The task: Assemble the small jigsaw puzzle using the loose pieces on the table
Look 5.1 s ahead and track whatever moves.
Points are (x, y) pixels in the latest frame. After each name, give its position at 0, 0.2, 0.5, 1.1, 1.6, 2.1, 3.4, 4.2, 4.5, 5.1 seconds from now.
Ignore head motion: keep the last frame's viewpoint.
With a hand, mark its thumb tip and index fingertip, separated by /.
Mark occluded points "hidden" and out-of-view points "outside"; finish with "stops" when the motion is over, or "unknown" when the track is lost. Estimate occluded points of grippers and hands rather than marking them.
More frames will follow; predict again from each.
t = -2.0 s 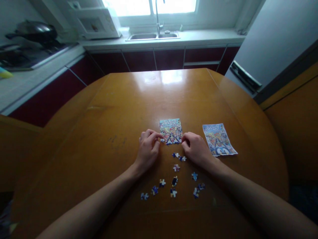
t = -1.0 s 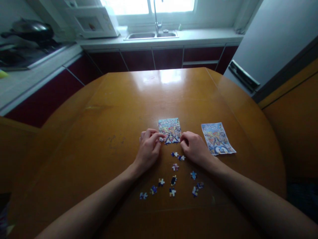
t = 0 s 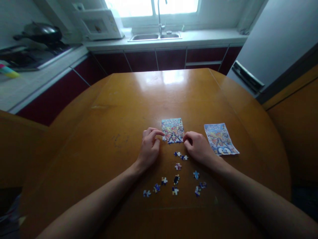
right hand: (187, 141)/(184, 144) (187, 141)/(184, 144) (187, 141)/(184, 144) (192, 150)/(188, 154) (206, 166)/(206, 172) (203, 163)/(204, 167) (183, 174)/(187, 181) (178, 192)/(178, 193) (176, 193)/(175, 191) (176, 194)/(175, 194)

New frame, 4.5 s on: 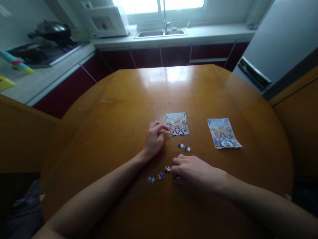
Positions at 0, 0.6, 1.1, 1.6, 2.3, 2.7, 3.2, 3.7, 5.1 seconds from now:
white and dark blue puzzle piece: (177, 178) (177, 179) (175, 157) (177, 158) (177, 158) (177, 158) (175, 159) stops
left hand: (161, 132)/(169, 132) (162, 131)/(169, 132) (162, 131)/(169, 132) (161, 129)/(167, 130) (168, 152)/(168, 152) (174, 141)/(174, 142) (175, 162)/(175, 158) (170, 146)/(171, 151) (167, 143)/(165, 153)
right hand: (178, 180)/(177, 179) (179, 181)/(177, 181) (179, 157)/(177, 159) (192, 126)/(190, 123) (194, 126)/(190, 123) (194, 125)/(190, 126) (193, 126)/(190, 127) (193, 128)/(190, 129) (194, 129)/(190, 130)

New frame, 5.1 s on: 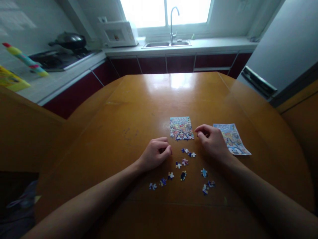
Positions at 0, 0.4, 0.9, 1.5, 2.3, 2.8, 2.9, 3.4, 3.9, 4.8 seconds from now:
blue-purple puzzle piece: (163, 182) (163, 182) (163, 182) (163, 182) (163, 182) (165, 182) (166, 180) (168, 159) (168, 158) (169, 152)
left hand: (171, 147)/(169, 157) (169, 144)/(169, 155) (168, 143)/(168, 153) (169, 143)/(169, 153) (169, 143)/(169, 152) (164, 185)/(168, 178) (163, 182)/(168, 178) (169, 153)/(168, 157) (166, 157)/(171, 158) (168, 154)/(170, 150)
right hand: (199, 133)/(195, 134) (201, 131)/(197, 131) (186, 150)/(181, 152) (183, 152)/(179, 153) (186, 153)/(183, 156) (185, 152)/(181, 154) stops

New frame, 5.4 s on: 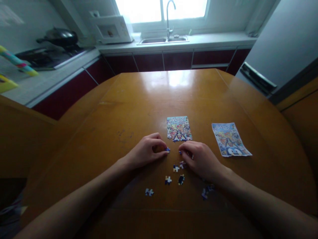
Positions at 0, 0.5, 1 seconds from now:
left hand: (167, 153)/(167, 151) (168, 151)/(166, 150) (168, 146)/(169, 144)

